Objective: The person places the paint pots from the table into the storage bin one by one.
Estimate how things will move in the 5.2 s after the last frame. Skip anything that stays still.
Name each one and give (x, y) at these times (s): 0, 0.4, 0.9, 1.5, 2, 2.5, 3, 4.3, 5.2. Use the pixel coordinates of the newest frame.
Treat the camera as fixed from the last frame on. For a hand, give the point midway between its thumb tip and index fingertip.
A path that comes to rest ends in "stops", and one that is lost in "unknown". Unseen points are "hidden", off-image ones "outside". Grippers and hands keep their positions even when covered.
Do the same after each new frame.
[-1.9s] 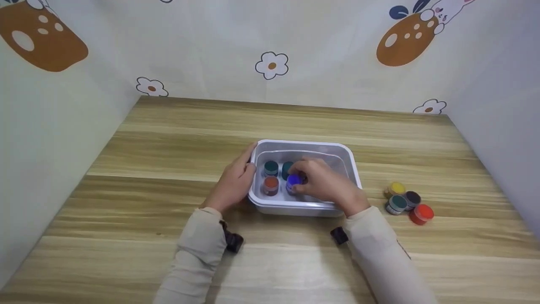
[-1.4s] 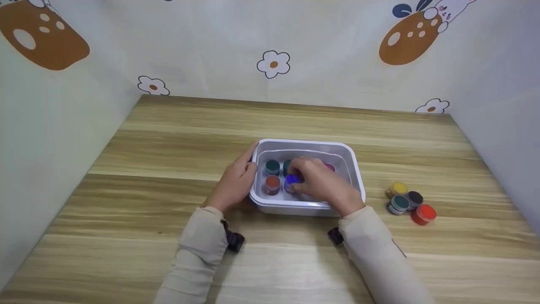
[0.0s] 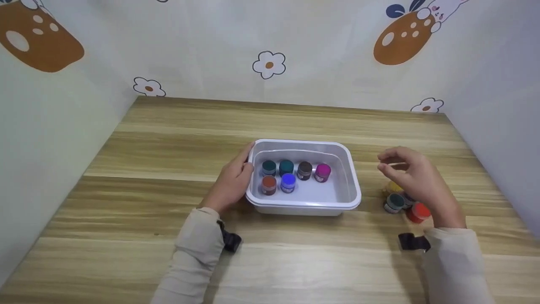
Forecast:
yellow paint pot: (392, 188) (392, 188) (390, 188) (392, 182) (370, 167) (319, 175) (308, 181) stops
right hand: (374, 165) (387, 184) (385, 187) (389, 178) (365, 167) (312, 177) (301, 183) (319, 165) (392, 193)

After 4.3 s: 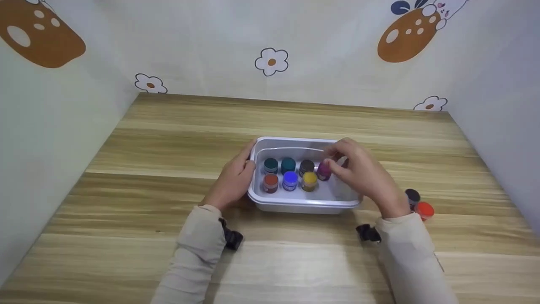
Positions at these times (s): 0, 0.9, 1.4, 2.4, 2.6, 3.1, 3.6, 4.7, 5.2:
dark green paint pot: (396, 201) (396, 201) (396, 202) (375, 165) (354, 164) (330, 173) (326, 178) (326, 182) (328, 183)
right hand: (321, 163) (395, 192) (390, 201) (370, 168) (350, 166) (323, 176) (318, 181) (322, 179) (352, 163)

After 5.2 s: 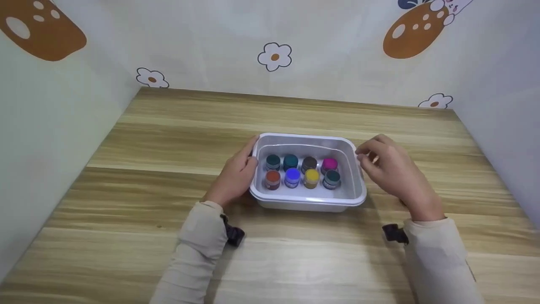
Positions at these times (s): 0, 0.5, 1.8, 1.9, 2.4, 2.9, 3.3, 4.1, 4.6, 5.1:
black paint pot: (414, 197) (414, 197) (408, 191) (408, 188) (393, 164) (324, 169) (288, 179) (275, 184) stops
right hand: (355, 160) (394, 171) (401, 190) (401, 187) (387, 165) (319, 172) (281, 183) (265, 191) stops

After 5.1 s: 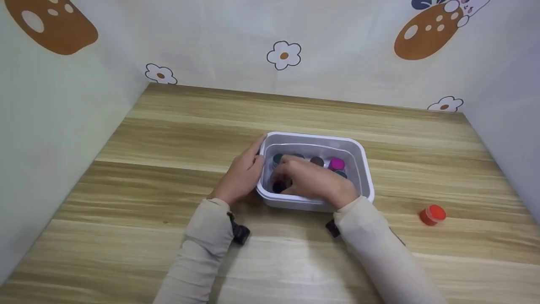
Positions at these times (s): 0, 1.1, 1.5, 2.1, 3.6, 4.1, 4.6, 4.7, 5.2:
bright red paint pot: (433, 215) (433, 215) (433, 215) (433, 215) (387, 174) (320, 178) (304, 184) (303, 184) (300, 186)
right hand: (271, 193) (366, 171) (411, 187) (427, 212) (380, 176) (316, 180) (296, 187) (295, 188) (293, 191)

